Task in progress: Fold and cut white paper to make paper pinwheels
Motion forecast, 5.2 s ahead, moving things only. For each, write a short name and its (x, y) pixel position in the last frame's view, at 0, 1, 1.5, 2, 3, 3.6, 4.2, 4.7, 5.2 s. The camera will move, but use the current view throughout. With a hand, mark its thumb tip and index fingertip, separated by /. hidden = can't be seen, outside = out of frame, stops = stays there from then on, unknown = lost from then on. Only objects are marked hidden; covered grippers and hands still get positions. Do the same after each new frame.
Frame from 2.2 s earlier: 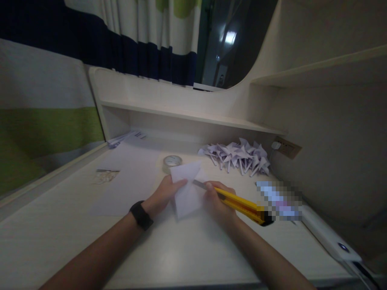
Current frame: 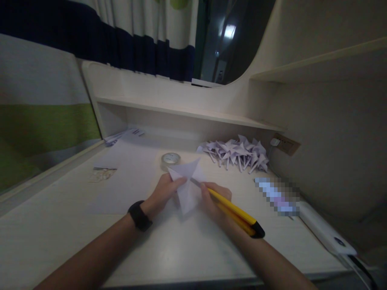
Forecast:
white paper square: (186, 185) (211, 180) (198, 166) (197, 166) (187, 177) (185, 176) (187, 180) (182, 181) (182, 181)
yellow utility knife: (227, 207) (247, 180) (238, 182) (236, 194) (211, 223) (235, 181) (236, 206) (229, 194) (230, 192)
left hand: (188, 178)/(189, 175) (193, 195)/(203, 173) (196, 189)/(195, 167) (191, 185)/(193, 169) (184, 173)/(184, 180) (182, 170)/(183, 171) (184, 183)/(186, 175) (179, 181)/(183, 177) (178, 182)/(182, 177)
right hand: (203, 186)/(198, 187) (226, 167)/(222, 170) (214, 176)/(212, 167) (206, 180)/(205, 177) (199, 199)/(190, 191) (211, 171)/(207, 174) (229, 193)/(226, 187) (227, 183)/(218, 180) (228, 184)/(217, 177)

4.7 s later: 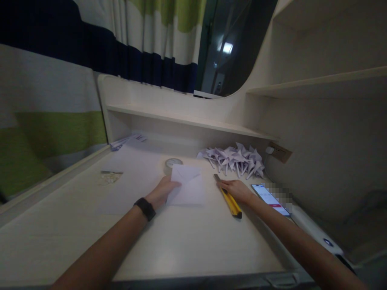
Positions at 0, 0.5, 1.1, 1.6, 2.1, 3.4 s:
left hand: (183, 185)/(186, 181) (182, 186)/(186, 181) (183, 182)/(186, 177) (174, 173)/(173, 165) (118, 174)/(120, 176) (173, 186)/(171, 185)
right hand: (226, 188)/(217, 185) (227, 188)/(216, 182) (207, 179)/(209, 170) (204, 185)/(206, 176) (206, 186)/(208, 185) (197, 196)/(192, 190)

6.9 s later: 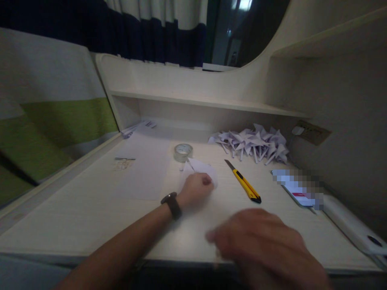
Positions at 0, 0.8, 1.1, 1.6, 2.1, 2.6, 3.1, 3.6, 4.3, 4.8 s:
white paper square: (197, 172) (204, 176) (206, 179) stops
left hand: (211, 185)/(212, 186) (211, 181)/(210, 183) (212, 182)/(210, 184) (213, 179)/(213, 182) (213, 178)/(213, 181) (208, 177)/(211, 176) (204, 175)/(207, 171) (206, 176)/(208, 176) (207, 177)/(210, 177) (208, 178)/(211, 179)

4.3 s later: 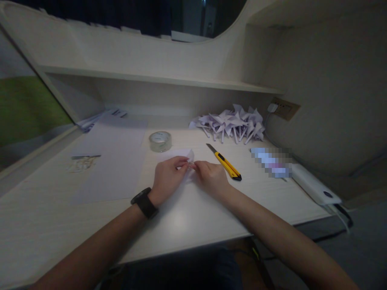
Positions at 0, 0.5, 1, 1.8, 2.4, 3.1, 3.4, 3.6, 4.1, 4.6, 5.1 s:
white paper square: (186, 164) (187, 163) (191, 163) (187, 169) (189, 174) (185, 182) (179, 180) (176, 182) stops
small rolled paper stick: (161, 162) (161, 162) (161, 162) (177, 154) (181, 154) (184, 154) stops
left hand: (187, 163)/(190, 163) (188, 164)/(192, 165) (189, 166)/(191, 165) (178, 158)/(179, 152) (189, 157)/(198, 151) (178, 161)/(181, 162) (177, 162)/(181, 167) (180, 167)/(180, 166) (183, 173)/(177, 159) stops
right hand: (195, 168)/(197, 170) (195, 167)/(196, 167) (191, 167)/(192, 159) (193, 170)/(190, 165) (192, 178)/(188, 176) (202, 174)/(198, 171) (194, 174)/(190, 171) (189, 175)/(186, 172) (187, 176)/(186, 172) stops

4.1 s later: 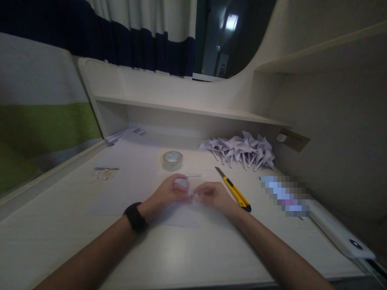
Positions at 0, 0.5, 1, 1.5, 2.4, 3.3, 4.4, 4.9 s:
white paper square: (183, 201) (181, 203) (181, 203) (182, 202) (182, 202) (182, 205) (179, 184) (176, 184)
left hand: (192, 197)/(187, 180) (192, 195)/(186, 181) (192, 194)/(186, 182) (193, 197)/(187, 189) (191, 198)/(188, 193) (193, 194)/(188, 202) stops
right hand: (195, 200)/(195, 195) (194, 201)/(194, 198) (194, 200)/(195, 197) (194, 202)/(194, 198) (195, 203)/(196, 197) (195, 202)/(196, 196) (192, 210)/(193, 200) (194, 208)/(195, 199)

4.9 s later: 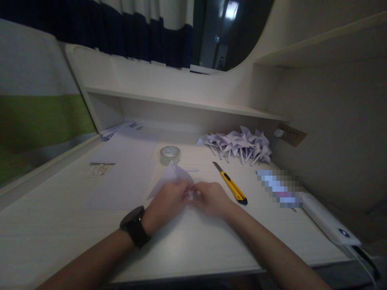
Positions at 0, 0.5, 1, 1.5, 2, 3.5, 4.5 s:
white paper square: (174, 178) (175, 177) (175, 177) (176, 177) (183, 185) (183, 193) (184, 190)
left hand: (187, 195)/(188, 195) (186, 196)/(187, 196) (188, 197)/(188, 198) (190, 197)/(189, 197) (177, 176)/(176, 168) (176, 182)/(182, 181) (187, 185)/(187, 175)
right hand: (191, 201)/(192, 193) (191, 202)/(192, 196) (194, 201)/(193, 198) (194, 198)/(195, 196) (193, 197)/(193, 195) stops

